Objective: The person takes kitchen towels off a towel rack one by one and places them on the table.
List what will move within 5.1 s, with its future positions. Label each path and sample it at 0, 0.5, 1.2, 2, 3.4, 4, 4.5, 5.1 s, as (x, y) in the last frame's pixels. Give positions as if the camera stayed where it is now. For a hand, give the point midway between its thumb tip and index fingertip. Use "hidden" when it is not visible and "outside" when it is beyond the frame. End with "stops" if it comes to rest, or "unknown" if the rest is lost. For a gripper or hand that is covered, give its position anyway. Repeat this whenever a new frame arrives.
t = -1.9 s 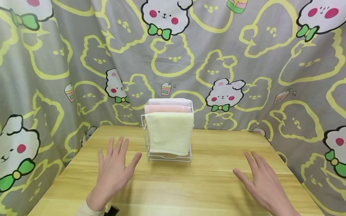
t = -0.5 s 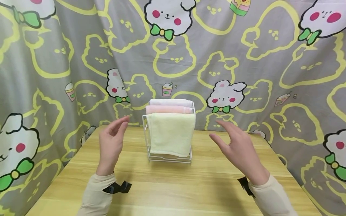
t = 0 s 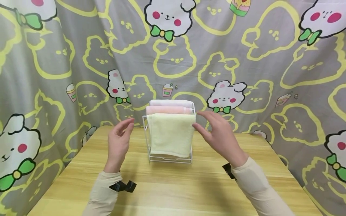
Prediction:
left hand: (132, 122) (141, 125) (143, 126) stops
right hand: (196, 120) (183, 113) (173, 113) (171, 117) (171, 114) (171, 113) (175, 114) (177, 114)

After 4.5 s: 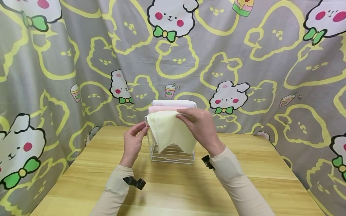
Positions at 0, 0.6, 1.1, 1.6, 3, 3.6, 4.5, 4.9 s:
pale yellow towel: (172, 130) (173, 131) (173, 132) (174, 134) (176, 142) (175, 158) (177, 175) (172, 186)
right hand: (177, 114) (179, 114) (181, 115) (183, 116) (185, 130) (185, 139) (182, 157) (175, 166)

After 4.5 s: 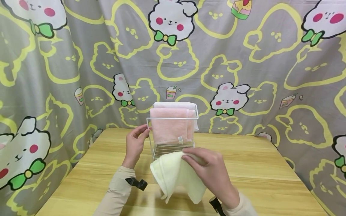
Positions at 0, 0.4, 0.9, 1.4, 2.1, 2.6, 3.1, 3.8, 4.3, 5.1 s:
pale yellow towel: (178, 175) (173, 185) (169, 191) (173, 184) stops
right hand: (183, 157) (175, 166) (169, 172) (174, 161) (176, 158) (176, 162) (177, 164) (181, 164) (181, 160) (189, 138)

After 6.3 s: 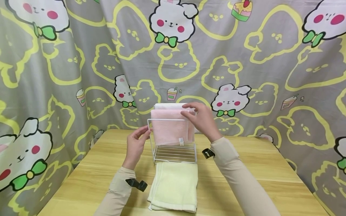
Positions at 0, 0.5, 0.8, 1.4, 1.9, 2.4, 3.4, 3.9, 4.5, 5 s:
pink towel: (172, 127) (172, 127) (172, 127) (173, 127) (173, 128) (174, 126) (175, 122) (175, 119) (178, 114) (184, 111)
right hand: (182, 110) (179, 111) (177, 111) (176, 112) (176, 112) (177, 110) (179, 105) (181, 102) (188, 102) (197, 99)

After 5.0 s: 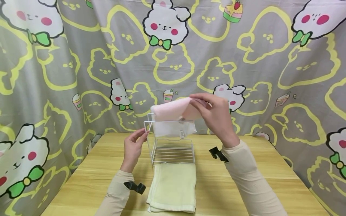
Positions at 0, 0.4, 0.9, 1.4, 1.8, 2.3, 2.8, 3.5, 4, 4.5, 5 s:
pink towel: (178, 112) (185, 119) (198, 125) (210, 135) (216, 143) (216, 150) (215, 158) (215, 153) (212, 154) (213, 156) (214, 158)
right hand: (190, 100) (199, 97) (212, 102) (223, 112) (225, 120) (226, 128) (223, 137) (220, 134) (216, 137) (216, 140) (217, 135)

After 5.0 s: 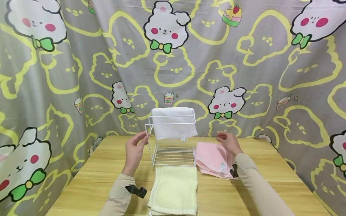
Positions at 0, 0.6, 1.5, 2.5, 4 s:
white towel: (174, 124) (174, 124) (174, 124) (174, 124) (179, 117)
right hand: (218, 137) (212, 124) (189, 107) (181, 108) (184, 99)

